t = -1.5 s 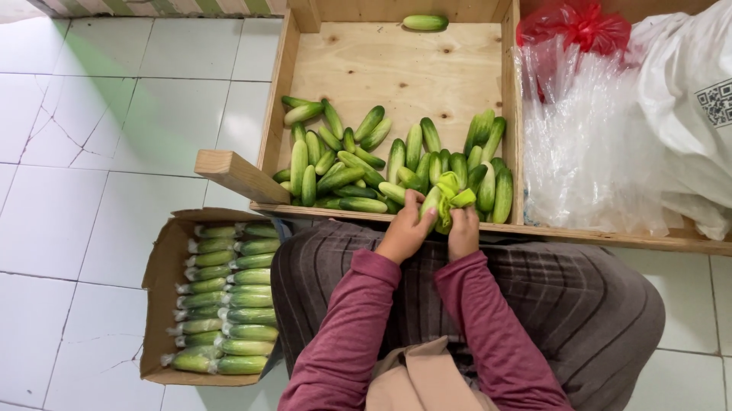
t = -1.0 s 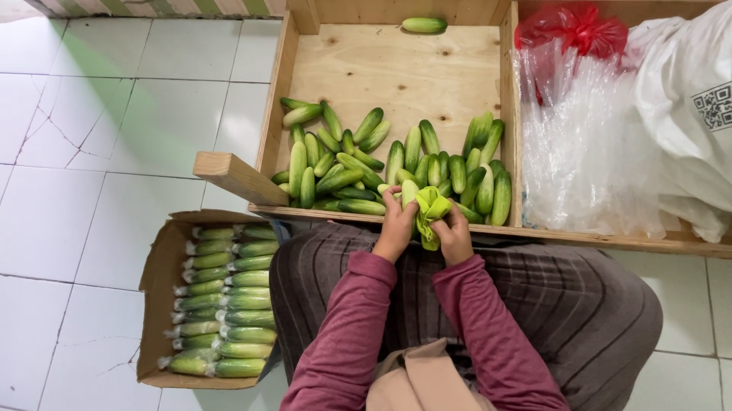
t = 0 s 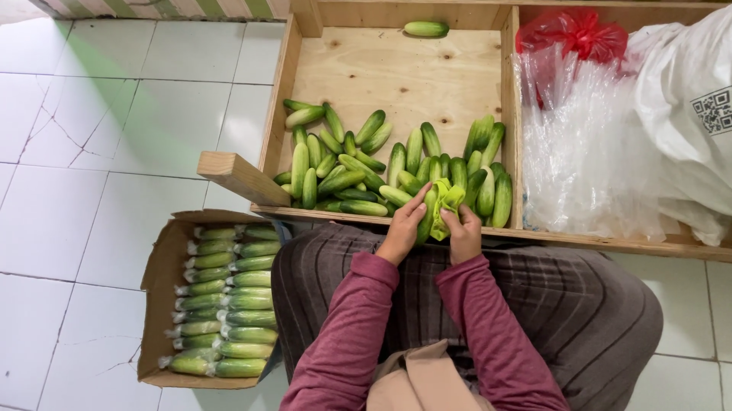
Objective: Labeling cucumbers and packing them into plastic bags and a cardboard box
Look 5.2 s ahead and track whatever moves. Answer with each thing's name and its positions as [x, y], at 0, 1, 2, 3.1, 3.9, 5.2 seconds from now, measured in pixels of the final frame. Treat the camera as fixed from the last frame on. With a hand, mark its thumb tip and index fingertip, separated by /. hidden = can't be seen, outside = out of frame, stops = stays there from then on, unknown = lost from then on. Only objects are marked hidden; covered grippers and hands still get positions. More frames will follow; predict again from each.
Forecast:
green cucumber: [427, 215] [426, 226] [417, 233] [391, 214] stops
lime-green cloth: [446, 205] [443, 202] [434, 207] [411, 233] stops
left hand: [424, 203]/[431, 182] [430, 210]/[429, 200] [414, 203]/[419, 207] [382, 193]/[392, 190] [390, 193]/[398, 187] [377, 194]/[390, 185]
right hand: [443, 210]/[444, 201] [435, 209]/[438, 200] [427, 217]/[428, 208] [408, 245]/[407, 234] stops

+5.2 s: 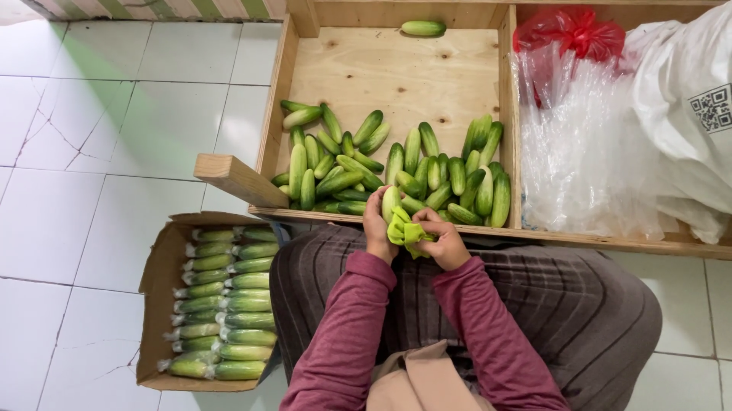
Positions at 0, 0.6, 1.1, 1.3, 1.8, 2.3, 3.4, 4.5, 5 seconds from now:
green cucumber: [393, 215] [410, 222] [411, 225] [413, 226] [415, 224] [411, 225] [413, 224] [410, 227] [409, 229]
lime-green cloth: [407, 232] [432, 208] [433, 209] [435, 208] [438, 205] [430, 212] [433, 211] [428, 210] [423, 212]
left hand: [377, 194]/[390, 185] [412, 194]/[413, 186] [414, 198]/[416, 188] [415, 198]/[418, 189] [412, 199]/[418, 187] [410, 197]/[414, 187] [410, 197]/[408, 191] stops
right hand: [407, 242]/[406, 232] [427, 213]/[427, 204] [428, 215]/[427, 207] [430, 212]/[430, 203] [433, 209]/[433, 202] [424, 216]/[428, 204] [427, 215]/[429, 205] [423, 214]/[423, 206] [419, 221]/[419, 215]

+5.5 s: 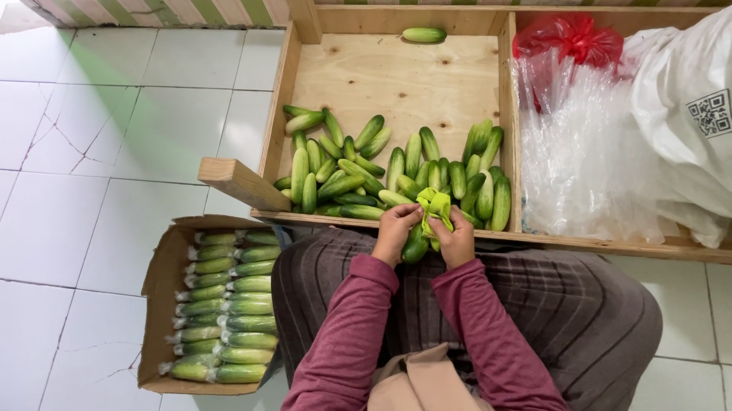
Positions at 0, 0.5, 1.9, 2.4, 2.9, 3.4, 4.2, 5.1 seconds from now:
green cucumber: [416, 236] [401, 226] [407, 231] [412, 234] [403, 224] [388, 224] [400, 226] [399, 224]
lime-green cloth: [435, 210] [414, 223] [414, 221] [431, 208] [410, 231] [408, 241] [411, 224] [407, 236]
left hand: [424, 210]/[421, 205] [395, 196]/[394, 193] [400, 200]/[406, 192] [409, 199]/[416, 200] [395, 200]/[399, 193] [374, 202]/[383, 204] [393, 198]/[398, 198] [385, 203]/[395, 197]
right hand: [430, 215]/[430, 208] [407, 235]/[409, 227] [416, 235]/[411, 227] [426, 217]/[426, 210] [408, 243]/[407, 237] [406, 250]/[407, 248] [406, 236]/[406, 224] [406, 248]/[404, 238]

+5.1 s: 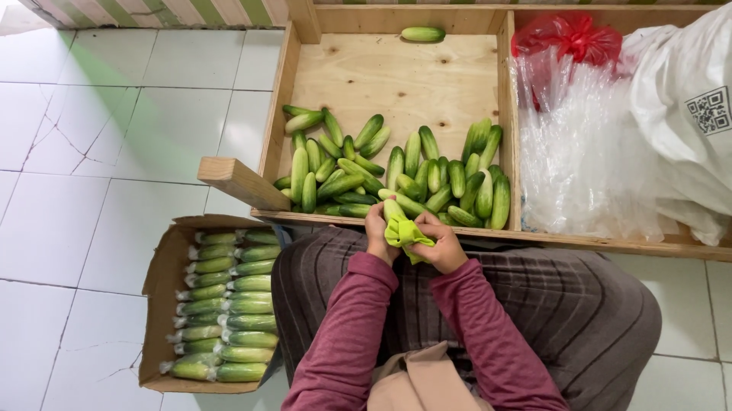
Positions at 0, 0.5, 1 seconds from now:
green cucumber: [398, 224] [415, 233] [418, 234]
lime-green cloth: [406, 235] [432, 211] [436, 209]
left hand: [385, 203]/[394, 197] [419, 200]/[422, 201] [417, 203]/[421, 200]
right hand: [405, 247]/[404, 237] [427, 211]/[427, 207] [432, 212]/[433, 205]

